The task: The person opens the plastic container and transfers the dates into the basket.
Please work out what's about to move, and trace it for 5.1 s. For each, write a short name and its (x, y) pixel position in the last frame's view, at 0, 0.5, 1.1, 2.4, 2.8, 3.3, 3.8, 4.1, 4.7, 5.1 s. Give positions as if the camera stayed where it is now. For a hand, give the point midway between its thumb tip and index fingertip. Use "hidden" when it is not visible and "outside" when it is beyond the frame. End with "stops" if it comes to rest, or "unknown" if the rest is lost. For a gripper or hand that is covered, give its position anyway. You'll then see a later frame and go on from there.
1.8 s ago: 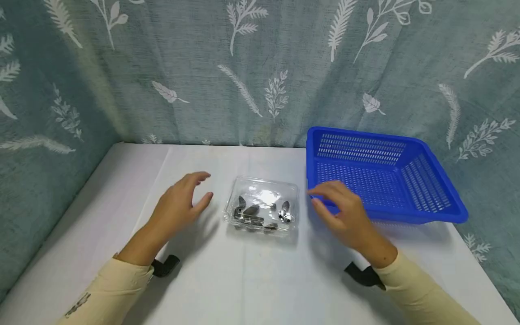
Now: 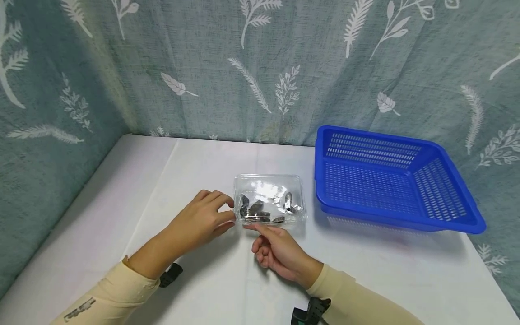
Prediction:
clear plastic clamshell container: (269, 200) (267, 200) (267, 200) (270, 197) (271, 198) (273, 197) (267, 191) (267, 187) (265, 187) (262, 194)
left hand: (227, 221) (226, 223) (228, 218) (261, 208) (270, 209) (269, 197) (234, 162) (227, 168) (230, 175) (228, 183)
right hand: (244, 224) (243, 226) (244, 225) (295, 230) (294, 222) (294, 222) (294, 223) (293, 224) (293, 232) (293, 235)

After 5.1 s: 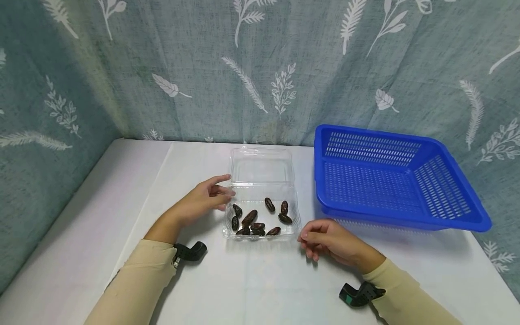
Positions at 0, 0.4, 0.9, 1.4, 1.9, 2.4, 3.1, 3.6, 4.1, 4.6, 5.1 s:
large dark brown date: (249, 218) (249, 218) (249, 218) (249, 218) (248, 221) (247, 218) (279, 198) (329, 170) (336, 178) (336, 188) (336, 192)
left hand: (225, 187) (227, 196) stops
right hand: (294, 239) (297, 242) (257, 211) (243, 211) (244, 218) (243, 218) (277, 199) (326, 173) (332, 178) (332, 186) (331, 176)

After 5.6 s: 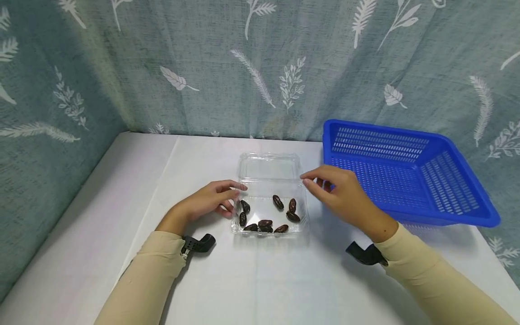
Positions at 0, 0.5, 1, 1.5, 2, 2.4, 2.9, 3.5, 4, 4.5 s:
right hand: (296, 181) (253, 200) (240, 202) (239, 208) (240, 209) (238, 216) (240, 218) stops

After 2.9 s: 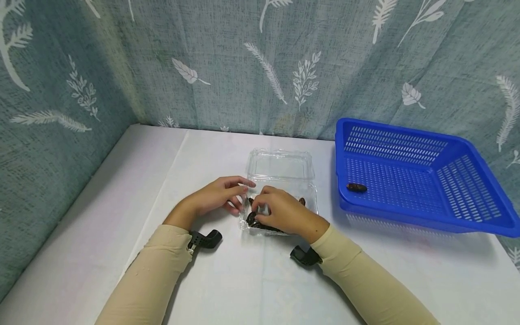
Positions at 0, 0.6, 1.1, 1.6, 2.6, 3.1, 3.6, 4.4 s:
dark brown date: (251, 218) (251, 219) (251, 220) (252, 219) (296, 201) (356, 177) (366, 175) (366, 184)
right hand: (248, 215) (247, 217) (245, 217) (248, 218) (289, 201) (349, 178) (359, 176) (362, 182)

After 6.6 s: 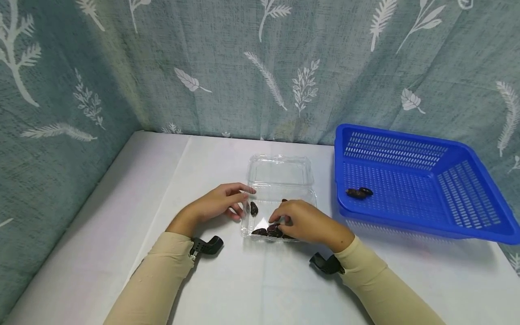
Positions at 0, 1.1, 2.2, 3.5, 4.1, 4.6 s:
dark brown date: (274, 227) (273, 226) (306, 188) (373, 184) stops
right hand: (268, 224) (267, 225) (300, 190) (365, 183) (365, 186) (354, 173)

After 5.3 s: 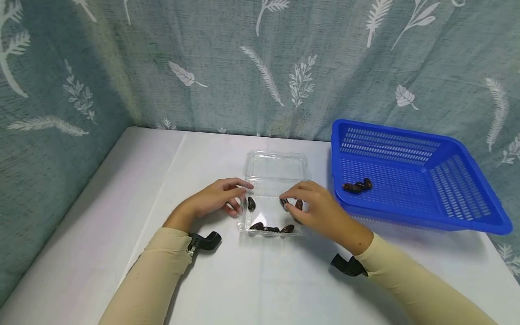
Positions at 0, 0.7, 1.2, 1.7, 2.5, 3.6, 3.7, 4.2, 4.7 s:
dark brown date: (257, 227) (255, 226) (254, 225) (254, 224) (258, 201) (363, 158) (364, 160) (358, 175) (355, 181)
right hand: (276, 202) (248, 228) (249, 227) (250, 222) (254, 201) (357, 159) (359, 160) (351, 176) (348, 179)

